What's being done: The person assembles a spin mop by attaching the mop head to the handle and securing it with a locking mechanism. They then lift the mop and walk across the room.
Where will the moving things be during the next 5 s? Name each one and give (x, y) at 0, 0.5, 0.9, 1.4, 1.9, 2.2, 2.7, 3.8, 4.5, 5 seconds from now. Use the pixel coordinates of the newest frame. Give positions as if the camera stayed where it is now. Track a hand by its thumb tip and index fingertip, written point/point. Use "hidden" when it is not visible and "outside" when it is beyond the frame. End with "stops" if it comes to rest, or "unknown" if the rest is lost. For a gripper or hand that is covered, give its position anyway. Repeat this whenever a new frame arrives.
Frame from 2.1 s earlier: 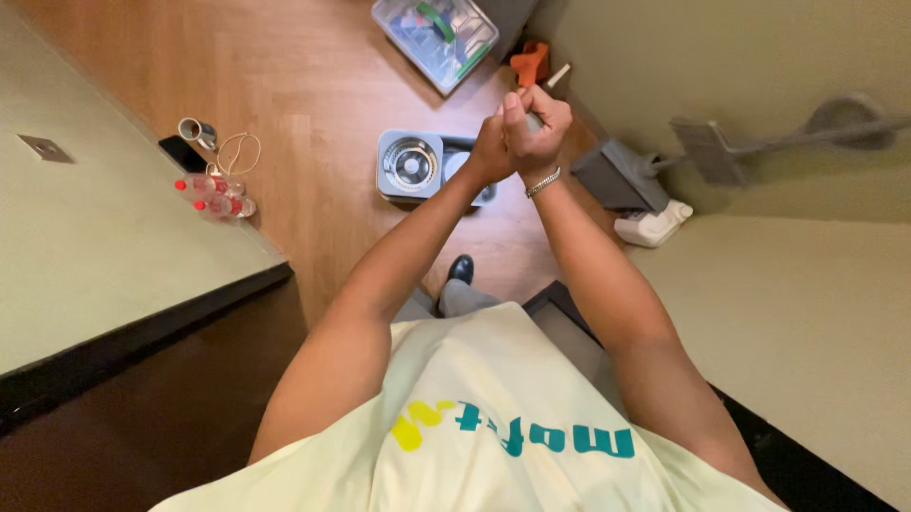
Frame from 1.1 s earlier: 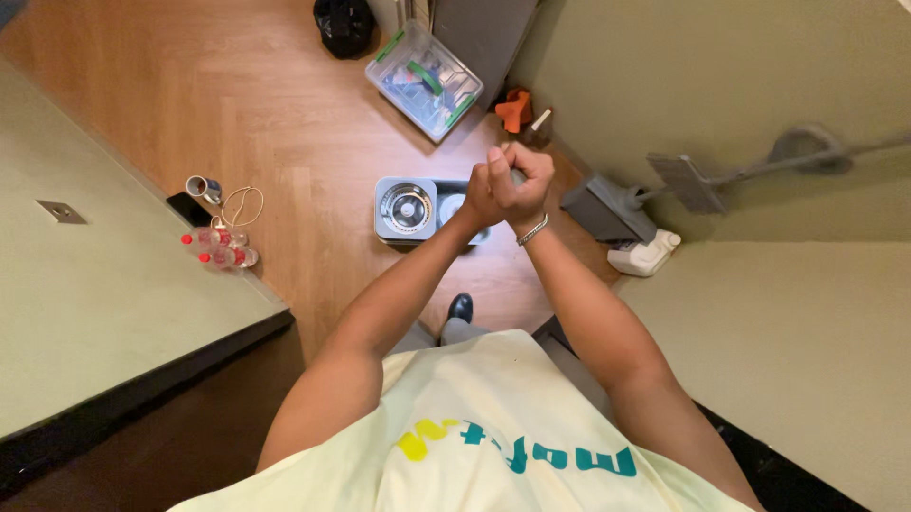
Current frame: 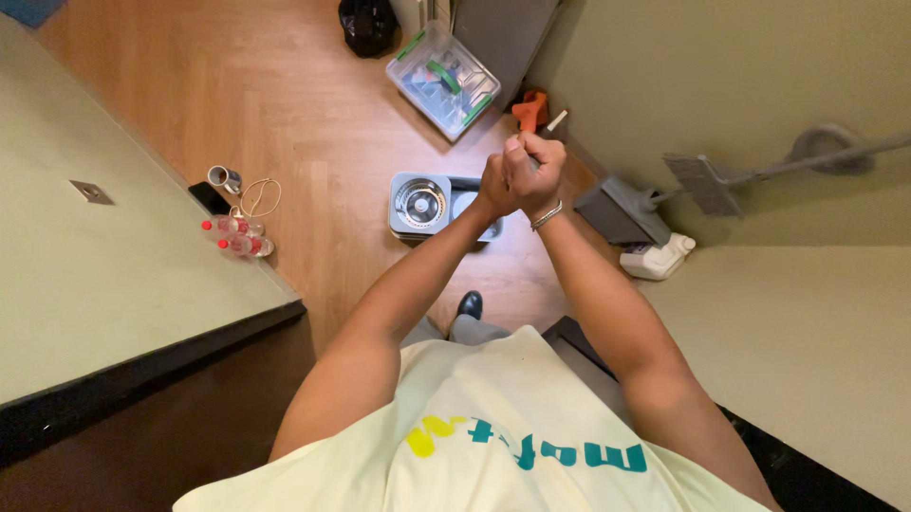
spin mop with metal handle and round white head: (524, 166) (516, 187) (549, 163) (517, 205) (574, 144) (547, 176) (547, 155) (531, 160) (526, 178) (570, 121)
left hand: (534, 164)/(530, 161) (536, 193)/(531, 168) (558, 167)/(552, 168) (530, 210)/(529, 191) (580, 162)/(562, 163) (558, 176)/(552, 171) (560, 167)/(552, 146) (542, 168)/(540, 141) (537, 185)/(536, 165) (565, 141)/(555, 132)
right hand: (514, 140)/(522, 168) (493, 173)/(508, 184) (533, 125)/(547, 156) (503, 183)/(516, 199) (560, 102)/(573, 139) (533, 147)/(546, 170) (516, 145)/(540, 154) (503, 151)/(523, 162) (514, 153)/(520, 174) (552, 98)/(561, 127)

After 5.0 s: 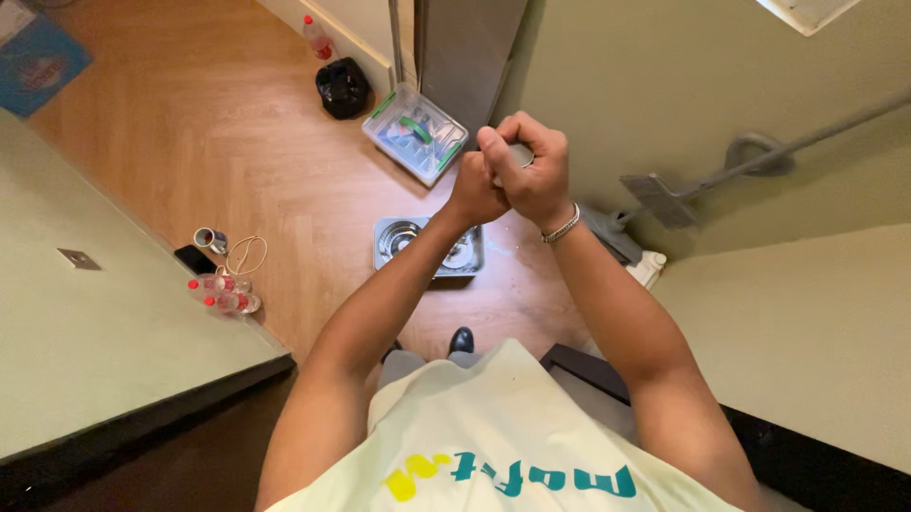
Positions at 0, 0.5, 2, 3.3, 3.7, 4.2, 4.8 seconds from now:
spin mop with metal handle and round white head: (512, 162) (489, 219) (481, 221) (502, 175) (487, 201) (474, 219) (491, 201)
left hand: (515, 181)/(506, 174) (501, 219)/(501, 209) (493, 229)/(492, 210) (510, 191)/(506, 186) (495, 203)/(494, 202) (490, 230)/(484, 206) (505, 209)/(496, 209)
right hand: (488, 142)/(501, 165) (475, 195)/(486, 212) (449, 216)/(465, 225) (495, 137)/(500, 156) (468, 177)/(480, 196) (448, 201)/(463, 215) (484, 165)/(489, 198)

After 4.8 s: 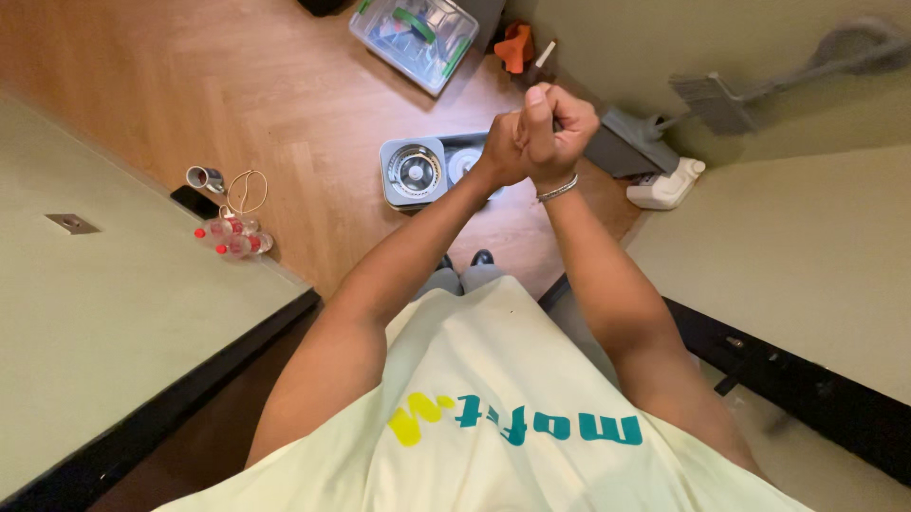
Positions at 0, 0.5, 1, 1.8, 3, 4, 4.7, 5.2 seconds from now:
spin mop with metal handle and round white head: (538, 134) (519, 156) (549, 136) (555, 126) (547, 119) (501, 157) (552, 106) (525, 147)
left hand: (551, 138)/(539, 137) (532, 162)/(529, 148) (557, 145)/(547, 140) (552, 141)/(550, 128) (547, 141)/(554, 117) (506, 154)/(506, 147) (572, 118)/(557, 99) (544, 146)/(539, 125)
right hand: (537, 95)/(541, 135) (496, 139)/(513, 154) (540, 88)/(549, 126) (535, 104)/(558, 113) (512, 110)/(536, 111) (482, 136)/(494, 151) (526, 70)/(548, 108) (509, 126)/(525, 141)

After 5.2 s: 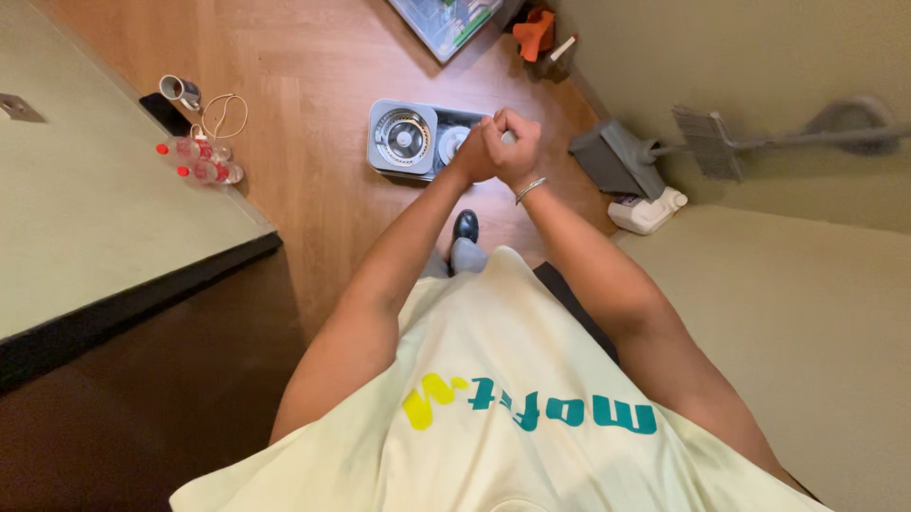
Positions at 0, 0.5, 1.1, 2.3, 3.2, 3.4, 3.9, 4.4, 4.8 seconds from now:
spin mop with metal handle and round white head: (500, 139) (535, 120) (487, 139) (488, 158) (498, 158) (487, 145) (527, 132) (486, 156) (547, 116)
left hand: (520, 143)/(520, 120) (566, 109)/(545, 105) (507, 147)/(503, 125) (509, 163)/(508, 142) (513, 150)/(515, 141) (501, 153)/(496, 131) (534, 138)/(522, 137) (504, 158)/(495, 141) (550, 125)/(536, 116)
right hand: (485, 115)/(499, 134) (532, 42)/(547, 93) (469, 115)/(486, 135) (467, 138)/(481, 150) (486, 130)/(494, 150) (462, 139)/(476, 149) (508, 105)/(516, 135) (465, 143)/(479, 156) (529, 90)/(547, 131)

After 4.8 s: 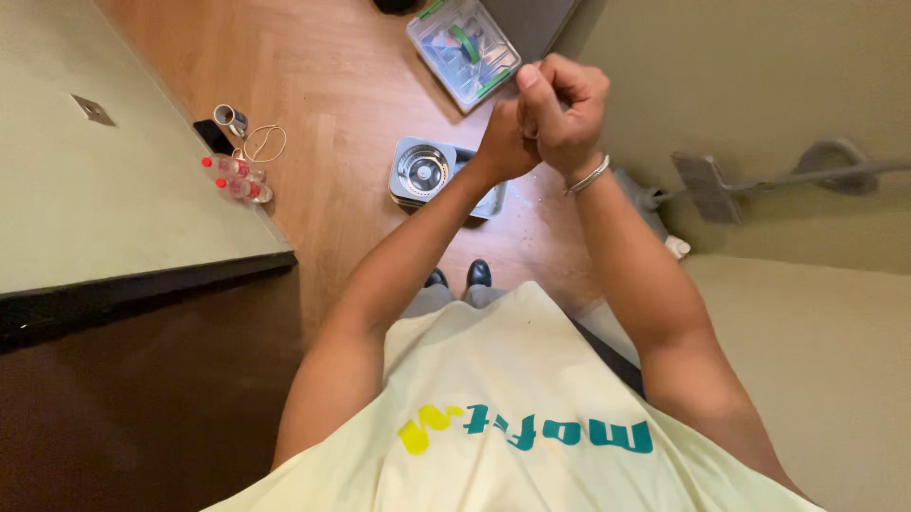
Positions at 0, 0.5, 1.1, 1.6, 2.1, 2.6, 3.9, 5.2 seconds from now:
spin mop with metal handle and round white head: (547, 117) (514, 166) (550, 111) (512, 165) (542, 110) (514, 156) (518, 173) (510, 166)
left hand: (550, 136)/(539, 128) (528, 165)/(525, 151) (563, 123)/(556, 112) (529, 166)/(526, 149) (561, 111)/(547, 106) (530, 150)/(523, 145) (530, 173)/(531, 162) (521, 171)/(519, 160)
right hand: (529, 75)/(544, 116) (505, 141)/(512, 161) (527, 72)/(549, 104) (497, 140)/(511, 159) (539, 53)/(559, 81) (503, 131)/(517, 153) (504, 153)/(519, 167) (479, 151)/(497, 159)

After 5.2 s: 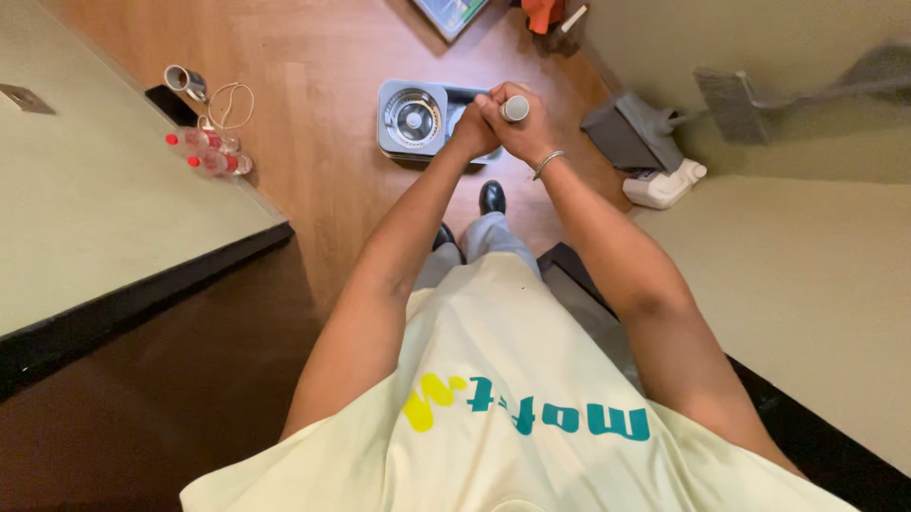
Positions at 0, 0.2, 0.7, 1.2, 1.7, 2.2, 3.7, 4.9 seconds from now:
spin mop with metal handle and round white head: (511, 111) (507, 87) (528, 64) (534, 47) (549, 27) (566, 21) (609, 44) (581, 18)
left hand: (523, 115)/(519, 100) (524, 100)/(517, 80) (546, 83)/(525, 76) (553, 57)/(536, 72) (562, 47)/(553, 18) (573, 44)/(567, 27) (620, 43)/(602, 35) (574, 52)/(568, 45)
right hand: (474, 99)/(496, 105) (484, 61)/(502, 80) unknown

